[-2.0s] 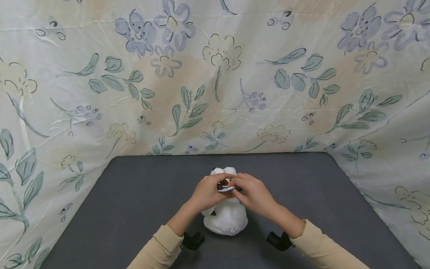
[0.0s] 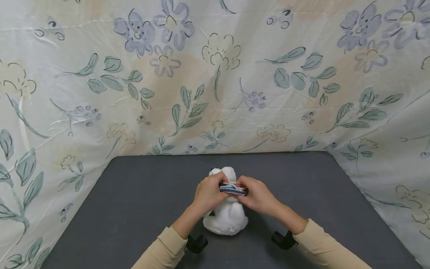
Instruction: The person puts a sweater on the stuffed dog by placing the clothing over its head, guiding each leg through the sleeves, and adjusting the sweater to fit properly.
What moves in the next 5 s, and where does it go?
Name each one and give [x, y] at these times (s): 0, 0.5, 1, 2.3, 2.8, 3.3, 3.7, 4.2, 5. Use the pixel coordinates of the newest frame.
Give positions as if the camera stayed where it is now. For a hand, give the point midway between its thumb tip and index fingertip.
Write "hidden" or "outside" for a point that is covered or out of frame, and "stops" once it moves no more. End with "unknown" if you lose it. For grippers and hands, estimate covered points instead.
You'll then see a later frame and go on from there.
blue and white striped sweater: [232, 190] [232, 188] [232, 189] [229, 194] [229, 193] [230, 193] [229, 195] [229, 195] [234, 201]
left hand: [230, 189] [232, 189] [231, 191] [232, 191] [234, 186] [238, 191] [235, 194] [233, 193] [239, 197]

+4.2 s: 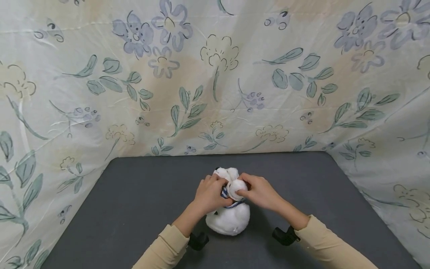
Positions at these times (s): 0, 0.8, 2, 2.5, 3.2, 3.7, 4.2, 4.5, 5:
white stuffed dog: [228, 205] [229, 206] [221, 199] [225, 200] stops
blue and white striped sweater: [228, 195] [233, 201] [225, 189] [235, 194] [238, 191] [221, 183] [219, 186] [219, 186] [223, 190]
left hand: [232, 193] [238, 197] [215, 188] [228, 187] [230, 191] [212, 188] [216, 193] [218, 192] [223, 193]
right hand: [237, 190] [237, 191] [241, 191] [245, 196] [233, 190] [232, 194] [230, 198] [231, 200] [226, 196]

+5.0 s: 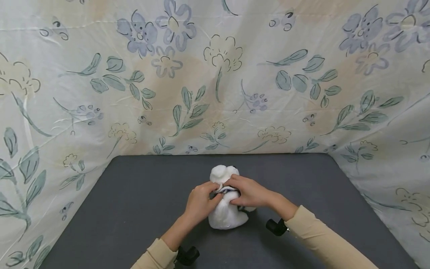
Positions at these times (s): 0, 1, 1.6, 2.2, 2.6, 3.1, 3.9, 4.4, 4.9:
left hand: [224, 193] [225, 195] [221, 194] [219, 193] [219, 195] [218, 191] [221, 188] [218, 185] [214, 182]

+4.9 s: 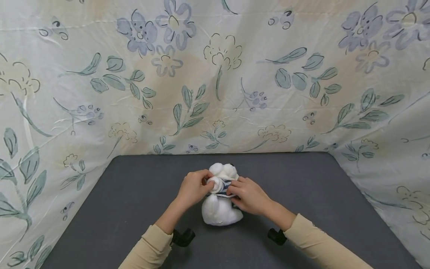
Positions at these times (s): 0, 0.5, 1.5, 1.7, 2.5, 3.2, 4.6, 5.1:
white stuffed dog: [222, 197] [221, 197] [221, 198] [220, 197] [218, 197] [214, 195] [226, 186] [225, 186]
blue and white striped sweater: [226, 188] [226, 190] [226, 190] [225, 190] [223, 191] [216, 187] [224, 186] [223, 192]
left hand: [215, 181] [216, 181] [217, 184] [216, 183] [215, 183] [204, 184] [207, 179] [206, 168]
right hand: [231, 199] [226, 187] [218, 190] [218, 189] [217, 188] [236, 183] stops

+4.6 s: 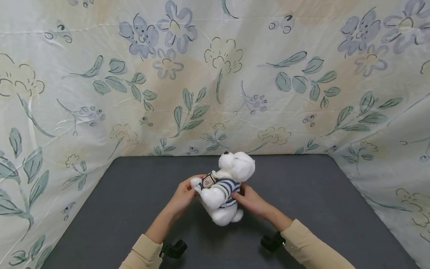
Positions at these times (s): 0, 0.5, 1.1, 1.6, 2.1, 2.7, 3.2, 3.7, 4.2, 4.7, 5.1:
left hand: [206, 181] [205, 171] [223, 169] [221, 165] [221, 166] [220, 166] [219, 167] [217, 164] [206, 158] [211, 162] [216, 165]
right hand: [231, 188] [233, 187] [231, 182] [230, 179] [241, 180] [245, 185] [247, 186] [241, 179] [229, 181] [228, 179] [231, 172]

